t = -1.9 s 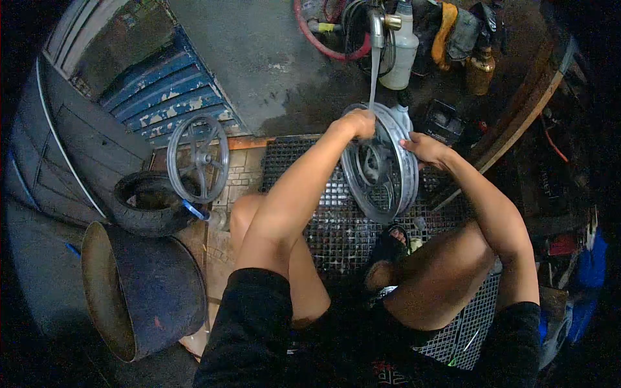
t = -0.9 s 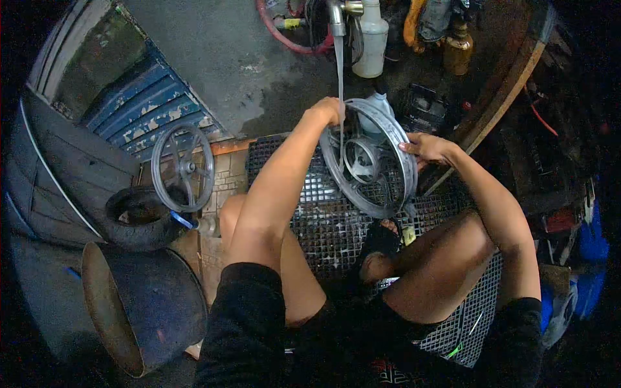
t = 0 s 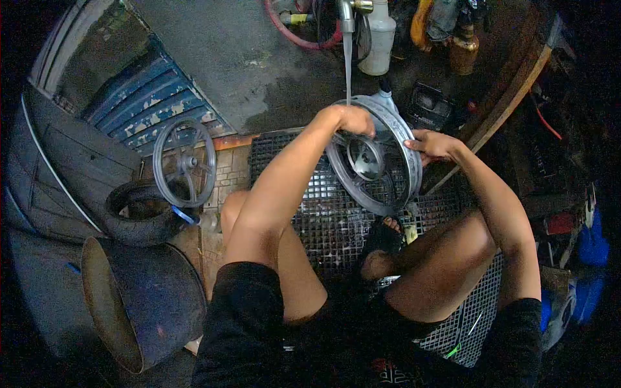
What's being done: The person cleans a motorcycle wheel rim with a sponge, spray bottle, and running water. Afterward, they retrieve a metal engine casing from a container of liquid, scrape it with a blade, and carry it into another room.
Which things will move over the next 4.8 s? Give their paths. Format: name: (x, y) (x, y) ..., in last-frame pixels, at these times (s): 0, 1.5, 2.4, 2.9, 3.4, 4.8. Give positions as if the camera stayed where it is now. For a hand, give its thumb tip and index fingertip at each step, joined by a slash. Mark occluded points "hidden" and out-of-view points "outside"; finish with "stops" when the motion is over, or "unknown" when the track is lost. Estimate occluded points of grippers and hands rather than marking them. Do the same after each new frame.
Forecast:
silver motorcycle wheel rim with large hub: (374, 155) (329, 155) (315, 161) (357, 151) (361, 140) (348, 160)
left hand: (369, 135)/(371, 134) (310, 116)/(316, 119) (283, 127)/(289, 132) (359, 106)/(360, 109) (365, 131)/(366, 134) (330, 80)/(315, 28)
right hand: (405, 143)/(401, 143) (330, 109)/(336, 126) (314, 91)/(315, 100) (366, 121)/(377, 119) (380, 108)/(387, 103) (327, 116)/(335, 117)

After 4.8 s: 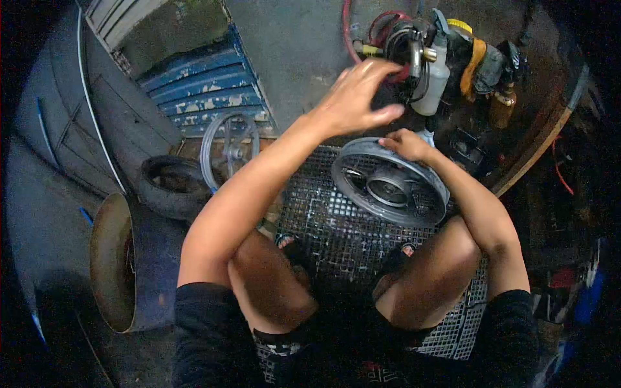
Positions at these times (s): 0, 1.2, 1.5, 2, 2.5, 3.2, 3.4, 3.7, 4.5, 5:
silver motorcycle wheel rim with large hub: (390, 183) (107, 132) (56, 213) (114, 257) (137, 249) (113, 253) (125, 261) (123, 248) (143, 234) (141, 240)
gray metal engine casing: hidden hidden hidden hidden hidden (140, 269) (140, 269) (140, 269) (153, 267) (123, 260)
left hand: (399, 113)/(395, 69) (74, 132)/(65, 128) (34, 216)/(29, 219) (96, 256)/(95, 265) (131, 256)/(126, 264) (137, 267)/(124, 269) (135, 267)/(121, 270) (131, 268)/(121, 268) (140, 330)/(145, 341) (133, 319)/(141, 328)
right hand: (381, 142)/(386, 144) (313, 89)/(312, 86) (311, 125)/(316, 128) (377, 138)/(381, 137) (306, 141)/(312, 144) (99, 242)/(101, 241) (105, 247)/(108, 248) (116, 258)/(121, 260) (139, 270)/(142, 269) (113, 258)/(116, 259)

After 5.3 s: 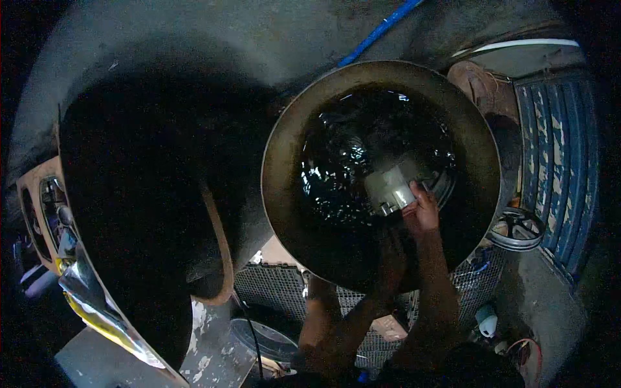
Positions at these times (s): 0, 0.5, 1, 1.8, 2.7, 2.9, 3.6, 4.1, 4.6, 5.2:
silver motorcycle wheel rim with large hub: (434, 196) (425, 174) (405, 170) hidden hidden hidden hidden hidden hidden hidden
gray metal engine casing: (396, 184) (368, 204) (343, 224) (392, 208) (442, 280) (412, 300) outside outside outside outside
left hand: (383, 238)/(372, 226) (411, 236)/(402, 223) (397, 244)/(391, 233) (349, 238)/(344, 232) (395, 308)/(400, 296) (364, 341)/(359, 328) (290, 381)/(291, 375) outside outside (481, 373)/(487, 366)
right hand: (415, 185)/(407, 188) (390, 225)/(388, 213) (366, 255)/(362, 220) (422, 253)/(423, 229) (469, 306)/(454, 286) (399, 346)/(408, 325) outside outside outside outside

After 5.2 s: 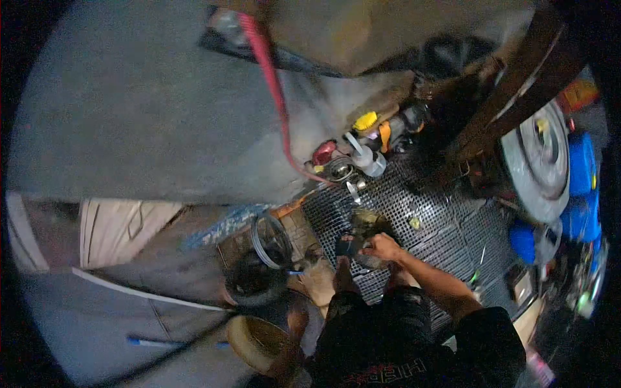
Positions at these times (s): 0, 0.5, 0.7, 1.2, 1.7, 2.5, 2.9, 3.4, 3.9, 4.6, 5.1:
gray metal engine casing: (369, 238) (377, 228) (377, 228) (371, 223) (378, 201) (369, 206) (376, 207) (398, 248) (462, 278) (528, 302) (556, 299)
chrome faucet lever: (353, 192) (356, 193) (359, 191) (353, 194) (353, 194) (353, 194) (368, 196) (363, 201) (363, 201) hidden hidden
left hand: (304, 300)/(300, 293) (373, 198)/(363, 195) (375, 194)/(367, 191) (372, 192)/(373, 197) (374, 205)/(376, 197) (369, 215)/(368, 204) (376, 204)/(373, 196) (366, 238)/(368, 224) (322, 262)/(319, 268) (442, 254)/(435, 254) (519, 227)/(514, 229)
right hand: (360, 253)/(375, 250) (375, 231)/(382, 234) (373, 232)/(376, 236) (363, 228)/(367, 228) (365, 205)/(367, 203) (356, 215)/(358, 211) (360, 212)/(367, 209) (389, 253)/(398, 252) (451, 276)/(449, 278) (523, 316)/(520, 314) (553, 312)/(551, 310)

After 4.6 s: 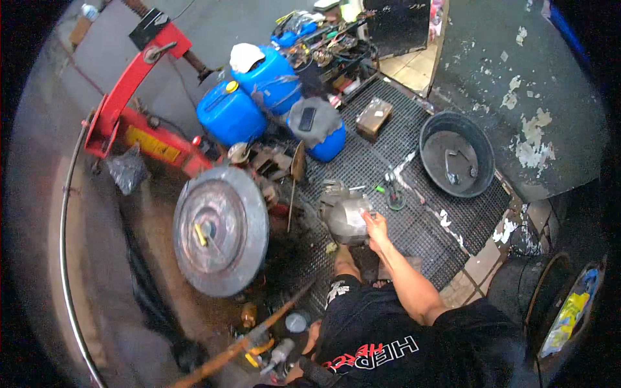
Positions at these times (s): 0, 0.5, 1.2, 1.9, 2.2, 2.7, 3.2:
gray metal engine casing: (344, 212) (345, 119) (398, 22) outside outside outside (440, 5)
left hand: (324, 317)/(327, 320) (291, 225)/(295, 231) (346, 96)/(345, 103) outside outside outside (440, 5)/(435, 1)
right hand: (362, 211)/(363, 213) (359, 116)/(360, 118) (414, 29)/(414, 32) (438, 8)/(429, 11) (430, 17)/(421, 18) (425, 22)/(422, 27) (442, 6)/(440, 8)

